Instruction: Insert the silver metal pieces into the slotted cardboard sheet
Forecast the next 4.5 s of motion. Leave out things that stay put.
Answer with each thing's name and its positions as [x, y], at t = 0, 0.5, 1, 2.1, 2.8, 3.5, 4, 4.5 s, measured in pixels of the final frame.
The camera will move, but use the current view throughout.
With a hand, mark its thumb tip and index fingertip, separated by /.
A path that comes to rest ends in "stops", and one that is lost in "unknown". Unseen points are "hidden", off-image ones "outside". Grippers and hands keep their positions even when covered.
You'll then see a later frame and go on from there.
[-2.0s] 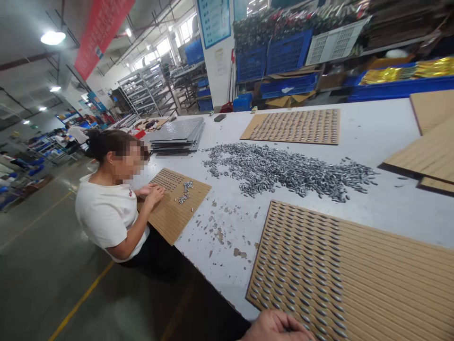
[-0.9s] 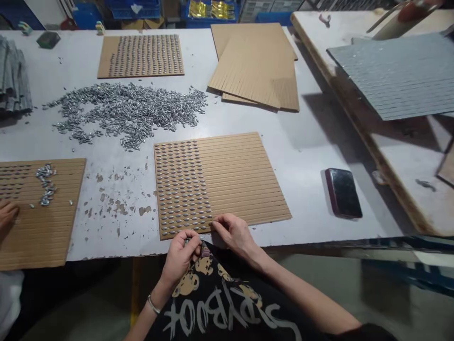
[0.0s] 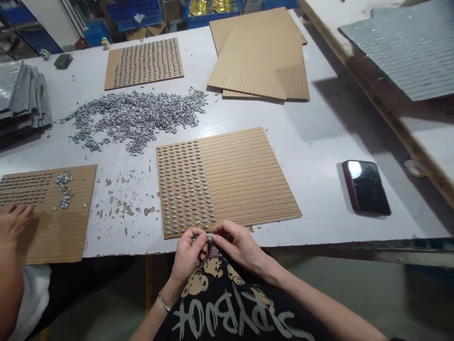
handful of silver metal pieces: [197, 241] [192, 248] [196, 242] [207, 243] [187, 175] [184, 157] [193, 161] [182, 160]
silver metal piece: [209, 236] [213, 227] hidden hidden hidden hidden hidden hidden
silver metal piece: hidden hidden hidden [208, 235] [203, 146] [199, 140] [196, 135] hidden
left hand: [205, 233]/[204, 238] [192, 230]/[196, 232] [194, 225]/[202, 227] [207, 231]/[206, 236] [191, 163]/[188, 162] [188, 146]/[184, 148] [196, 149]/[193, 150] [181, 147]/[181, 155]
right hand: [215, 235]/[214, 236] [218, 225]/[219, 231] [215, 225]/[215, 227] [214, 232]/[212, 230] [206, 144]/[206, 150] [200, 140]/[202, 137] [195, 147]/[196, 152] [201, 144]/[199, 145]

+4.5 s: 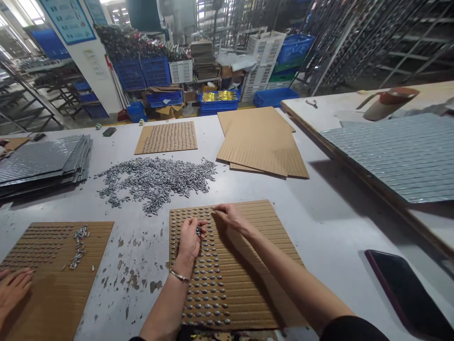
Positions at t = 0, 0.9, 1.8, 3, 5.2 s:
handful of silver metal pieces: [199, 230] [200, 233] [203, 234] [206, 237] hidden
left hand: [199, 218]/[197, 222] [204, 221]/[200, 223] [206, 223]/[202, 224] [207, 228]/[205, 225] [220, 257]/[219, 261]
right hand: [216, 211]/[214, 211] [214, 211]/[213, 212] [216, 212]/[214, 216] [216, 213]/[216, 217] [221, 260]/[223, 259]

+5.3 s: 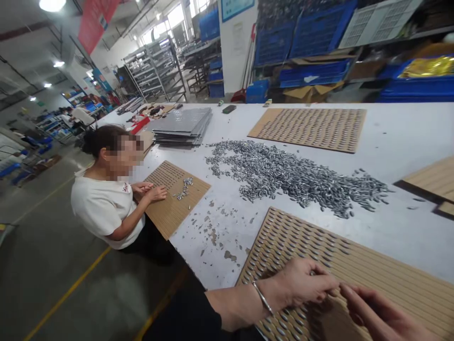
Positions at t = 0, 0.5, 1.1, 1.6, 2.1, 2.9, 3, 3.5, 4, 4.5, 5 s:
handful of silver metal pieces: hidden [344, 304] [312, 262] [315, 255] [330, 266] [313, 261] [309, 259] [317, 260] [317, 262] [308, 259] [308, 256]
silver metal piece: [340, 285] [386, 293] [345, 243] [345, 245] hidden hidden hidden hidden hidden hidden hidden
silver metal piece: hidden hidden hidden hidden [341, 254] [348, 251] [343, 247] [351, 249] hidden hidden hidden
left hand: [334, 288]/[334, 289] [348, 285]/[351, 292] [327, 257]/[319, 248] [329, 244]/[323, 245] [348, 256]/[335, 259] [321, 253]/[319, 250] [318, 251]/[315, 248] [335, 253]/[320, 249] [332, 252]/[324, 251] [325, 250]/[312, 249] [322, 251]/[310, 246]
right hand: [341, 287]/[347, 298] [380, 284]/[382, 294] [352, 245]/[348, 252] [353, 245]/[351, 247] [347, 259]/[339, 258] [356, 256]/[346, 254] [352, 252]/[342, 252] [353, 249]/[354, 247] [365, 264]/[358, 265] [357, 267]/[353, 265] [352, 255]/[351, 264]

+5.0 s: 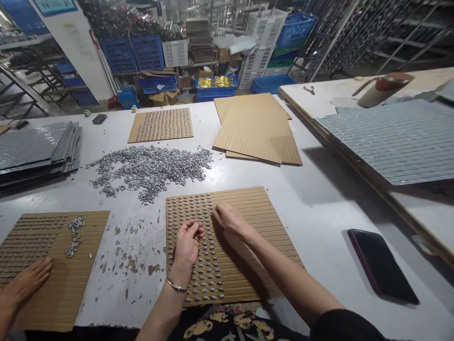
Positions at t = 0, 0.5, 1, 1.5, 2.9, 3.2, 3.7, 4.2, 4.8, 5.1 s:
handful of silver metal pieces: [196, 233] [200, 234] [209, 242] [196, 239] [203, 244] [204, 243] [206, 239] [208, 249] [197, 250] [199, 249]
silver metal piece: hidden hidden [213, 228] [213, 215] hidden hidden hidden hidden hidden hidden
silver metal piece: hidden hidden hidden hidden hidden hidden [216, 235] [216, 239] [214, 224] [214, 223]
left hand: [200, 224]/[196, 223] [204, 224]/[199, 224] [215, 230]/[211, 230] [197, 225]/[195, 229] [205, 230]/[202, 232] [207, 231]/[203, 233] [218, 237]/[214, 237] [212, 241]/[209, 241] [201, 237]/[201, 237] [203, 237]/[200, 239]
right hand: [215, 211]/[217, 216] [214, 211]/[215, 213] [214, 228]/[214, 230] [216, 215]/[214, 218] [217, 219]/[214, 221] [217, 219]/[216, 213] [215, 235]/[218, 240] [223, 240]/[216, 240] [218, 225]/[216, 226] [219, 224]/[217, 222]

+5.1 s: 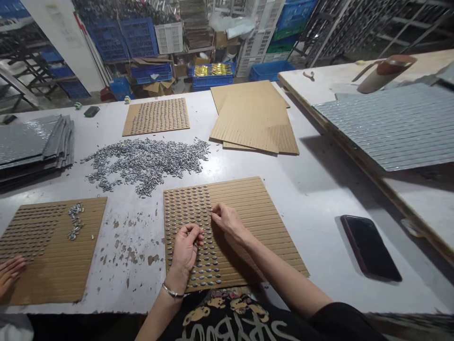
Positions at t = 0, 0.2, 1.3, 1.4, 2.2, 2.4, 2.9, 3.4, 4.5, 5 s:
handful of silver metal pieces: [196, 240] [201, 240] [193, 244] [195, 242] [204, 241] [200, 245] [198, 250] [205, 246] [195, 253] [200, 248]
silver metal piece: hidden hidden hidden hidden [215, 235] [215, 223] [216, 225] hidden hidden hidden
silver metal piece: hidden hidden hidden hidden hidden hidden hidden [214, 239] [214, 229] [216, 224]
left hand: [200, 228]/[197, 229] [204, 229]/[202, 228] [195, 230]/[196, 228] [197, 232]/[197, 227] [212, 237]/[210, 235] [201, 232]/[200, 230] [204, 236]/[201, 236] [214, 239]/[212, 243] [196, 247]/[193, 241] [192, 236]/[198, 235]
right hand: [216, 215]/[214, 213] [212, 218]/[211, 220] [213, 218]/[212, 221] [215, 218]/[214, 217] [216, 231]/[222, 240] [218, 221]/[220, 229] [218, 222]/[219, 225] [217, 239]/[217, 243] [217, 227]/[217, 227] [217, 225]/[217, 226]

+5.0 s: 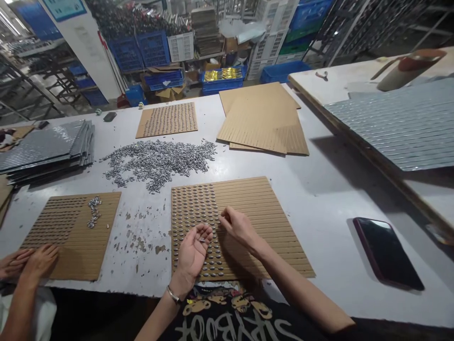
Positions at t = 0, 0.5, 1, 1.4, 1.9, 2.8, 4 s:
handful of silver metal pieces: [203, 239] [214, 251] [205, 247] [208, 251] [207, 250] [216, 251] [178, 245]
left hand: [196, 228]/[201, 227] [213, 238]/[218, 238] [204, 237]/[205, 237] [208, 240]/[208, 240] [207, 239]/[207, 240] [211, 238]/[216, 233] [178, 236]/[179, 234]
right hand: [221, 219]/[221, 220] [223, 247]/[220, 250] [223, 227]/[222, 227] [222, 225]/[221, 227] [221, 225]/[221, 227] [221, 259]/[219, 264] [221, 229]/[220, 233]

